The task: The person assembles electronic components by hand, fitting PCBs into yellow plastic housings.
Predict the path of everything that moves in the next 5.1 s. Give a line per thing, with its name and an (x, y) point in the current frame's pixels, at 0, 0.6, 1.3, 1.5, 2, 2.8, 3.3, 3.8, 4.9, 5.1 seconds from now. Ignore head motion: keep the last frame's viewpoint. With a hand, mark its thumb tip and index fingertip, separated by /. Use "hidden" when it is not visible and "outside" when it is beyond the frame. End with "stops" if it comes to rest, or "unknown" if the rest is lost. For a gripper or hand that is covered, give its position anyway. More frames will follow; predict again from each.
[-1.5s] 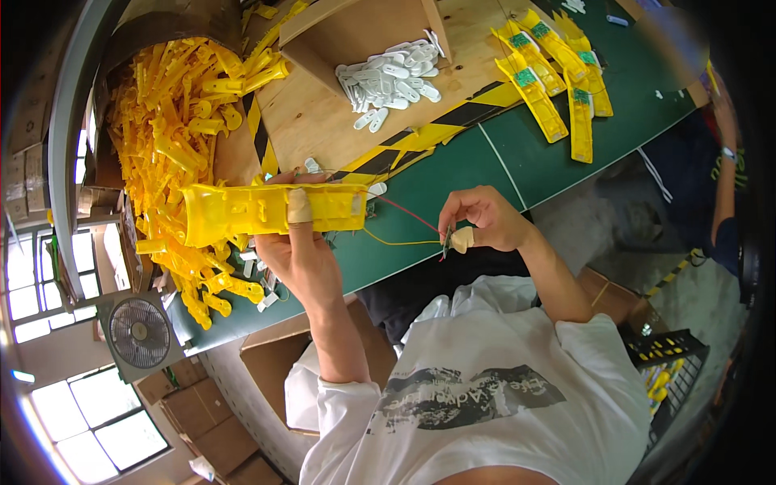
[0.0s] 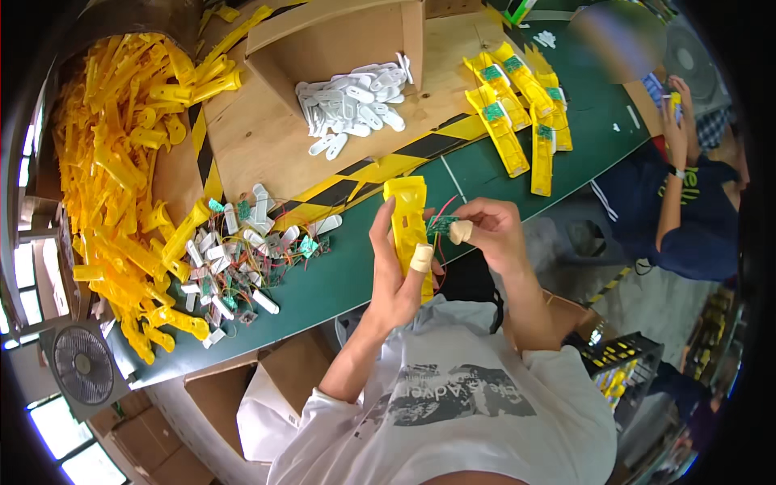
yellow plastic housing: (410, 236) (403, 240) (408, 248) (412, 244) (370, 248) (324, 243) (360, 249) (379, 239) (447, 220) (462, 216)
green circuit board with wires: (443, 226) (411, 228) (414, 231) (416, 228) (379, 228) (325, 228) (366, 234) (384, 231) (454, 211) (466, 202)
small white oval plastic piece: hidden hidden hidden hidden hidden (369, 201) (397, 215) (411, 218) (446, 208) (453, 203)
left hand: (427, 244)/(391, 198) (425, 248)/(382, 195) (384, 237)/(390, 199) (399, 235)/(391, 198) (374, 237)/(355, 201) (346, 222)/(335, 198) (378, 231)/(372, 209) (397, 230)/(391, 212) (434, 212)/(431, 201) (439, 204)/(434, 189)
right hand: (453, 228)/(450, 218) (428, 230)/(427, 219) (431, 233)/(428, 224) (432, 229)/(432, 224) (410, 213)/(404, 200) (379, 216)/(377, 199) (404, 231)/(393, 204) (415, 239)/(411, 206) (447, 237)/(446, 201) (455, 230)/(456, 194)

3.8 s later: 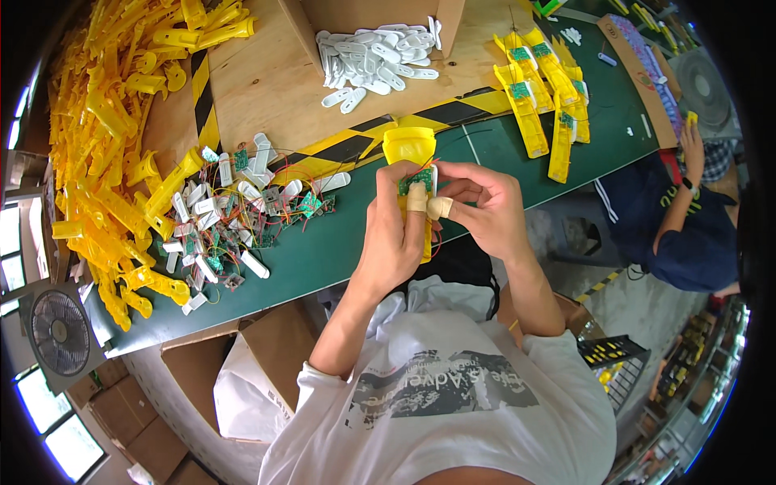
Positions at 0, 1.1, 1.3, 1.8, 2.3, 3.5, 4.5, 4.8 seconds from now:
yellow plastic housing: (413, 189) (485, 175) (497, 173) (530, 174) (612, 82) (607, 112) stops
green circuit board with wires: (417, 183) (509, 165) (520, 159) (548, 167) (618, 84) (609, 99) stops
small white oval plastic piece: (434, 179) (475, 173) (483, 168) hidden hidden hidden hidden hidden
yellow plastic housing: hidden hidden hidden hidden hidden (119, 180) (249, 267) (228, 244)
left hand: (419, 190)/(414, 170) (465, 174)/(461, 163) (471, 166)/(465, 151) (496, 168)/(487, 146) (458, 237)/(452, 188) (135, 196)/(118, 189) (237, 269)/(255, 236) (259, 229)/(252, 219)
right hand: (436, 203)/(435, 167) (473, 203)/(477, 165) (482, 197)/(487, 159) (503, 203)/(504, 160) (601, 96)/(609, 89) (356, 192)/(343, 168) (243, 61)/(243, 49) (284, 37)/(279, 26)

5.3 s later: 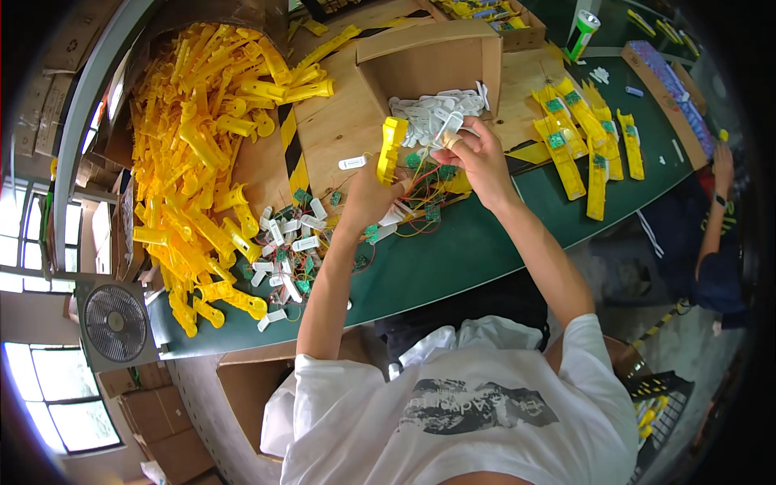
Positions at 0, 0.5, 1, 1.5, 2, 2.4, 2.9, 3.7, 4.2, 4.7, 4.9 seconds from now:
yellow plastic housing: (390, 150) (272, 226) (318, 224) (315, 241) (317, 253) (397, 250) (429, 217) (439, 224) (427, 253) (461, 235) (454, 234)
green circuit board with wires: hidden (332, 208) (372, 211) (379, 194) (390, 142) (456, 201) hidden hidden hidden hidden hidden
left hand: (404, 182)/(399, 170) (322, 209)/(311, 209) (352, 224)/(345, 220) (346, 222)/(324, 223) (342, 244)/(335, 242) (412, 235)/(422, 232) (465, 214)/(451, 204) (450, 209)/(439, 199) (448, 237)/(437, 224) (496, 210)/(481, 198) (569, 229)/(559, 213)
right hand: (446, 136)/(443, 124) (344, 202)/(339, 184) (380, 213)/(377, 201) (375, 184)/(375, 168) (394, 136)/(393, 131) (462, 192)/(452, 188) (518, 274)/(513, 222) (505, 254)/(494, 262) (486, 261)/(489, 261) (491, 247)/(494, 215) (485, 234)/(488, 220)

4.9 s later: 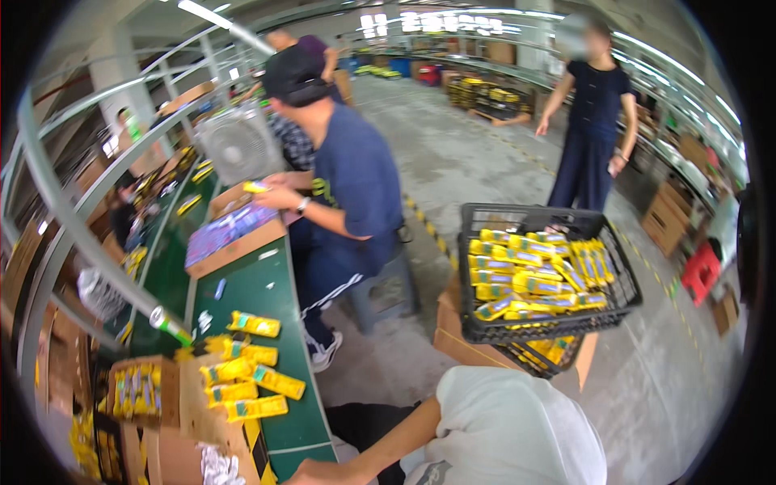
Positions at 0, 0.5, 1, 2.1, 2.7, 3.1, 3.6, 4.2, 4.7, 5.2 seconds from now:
left hand: (292, 441)/(283, 442) outside outside outside outside outside outside outside outside outside

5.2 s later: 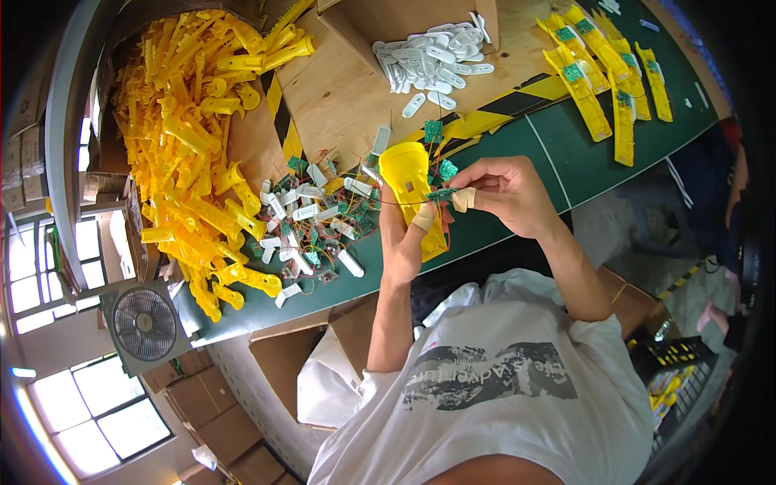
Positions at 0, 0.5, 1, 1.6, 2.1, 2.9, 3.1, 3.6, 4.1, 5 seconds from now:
yellow plastic housing: (416, 201) (414, 208) (420, 212) (436, 209) (390, 237) (404, 236) (418, 234) (424, 223) (449, 212) (534, 169)
green circuit board with wires: (441, 195) (434, 204) (424, 199) (438, 199) (381, 213) (398, 218) (414, 220) (423, 216) (454, 207) (537, 170)
small white oval plastic piece: hidden hidden hidden hidden (454, 85) (460, 213) (462, 201) (452, 203) (470, 202) hidden
left hand: (429, 202)/(414, 171) (397, 194)/(417, 182) (393, 205)/(401, 168) (427, 207)/(421, 175) (390, 215)/(386, 186) (428, 212)/(422, 191) (438, 214)/(432, 194) (445, 216)/(438, 195) (459, 215)/(457, 192) (507, 180)/(505, 158)
right hand: (462, 198)/(453, 187) (455, 205)/(452, 194) (448, 196)/(444, 184) (455, 201)/(456, 178) (457, 84)/(459, 73) (462, 217)/(458, 209) (458, 220)/(452, 203) (464, 224)/(446, 189) (489, 226)/(469, 184) (525, 198)/(521, 155)

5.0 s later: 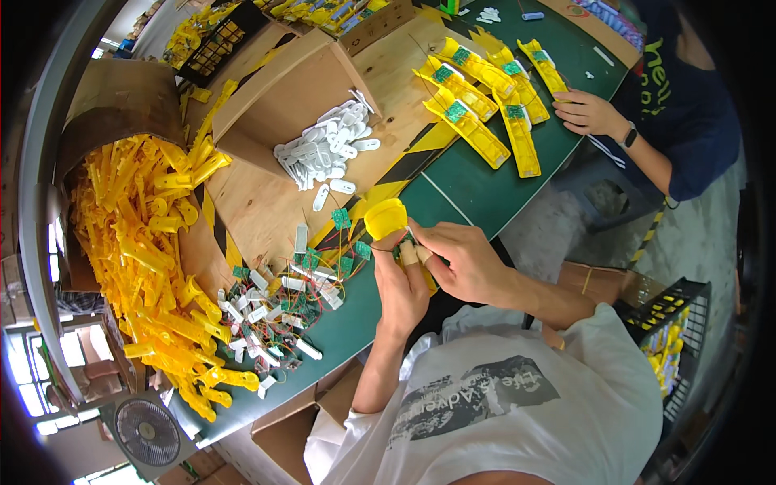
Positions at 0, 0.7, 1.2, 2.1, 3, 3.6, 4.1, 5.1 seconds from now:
yellow plastic housing: (401, 245) (508, 66) (489, 91) stops
green circuit board with wires: (404, 245) (507, 63) (479, 71) stops
yellow plastic housing: hidden hidden hidden (191, 320) (358, 321) (331, 306) (306, 304) (321, 317)
green circuit board with wires: hidden (332, 223) (332, 223) (344, 140) (457, 222) (421, 310) (423, 306) (405, 293)
left hand: (406, 246)/(398, 228) (334, 297)/(322, 267) (203, 300)/(188, 275) (178, 331)/(166, 316) (376, 326)/(334, 309) (331, 308)/(318, 290) (279, 323)/(278, 293) (312, 315)/(319, 286)
right hand: (428, 256)/(410, 221) (517, 72)/(520, 47) (399, 190)/(387, 162) (367, 158)/(347, 170) (447, 213)/(402, 254) (374, 278)/(366, 267) (413, 297)/(399, 280) (383, 300)/(380, 285)

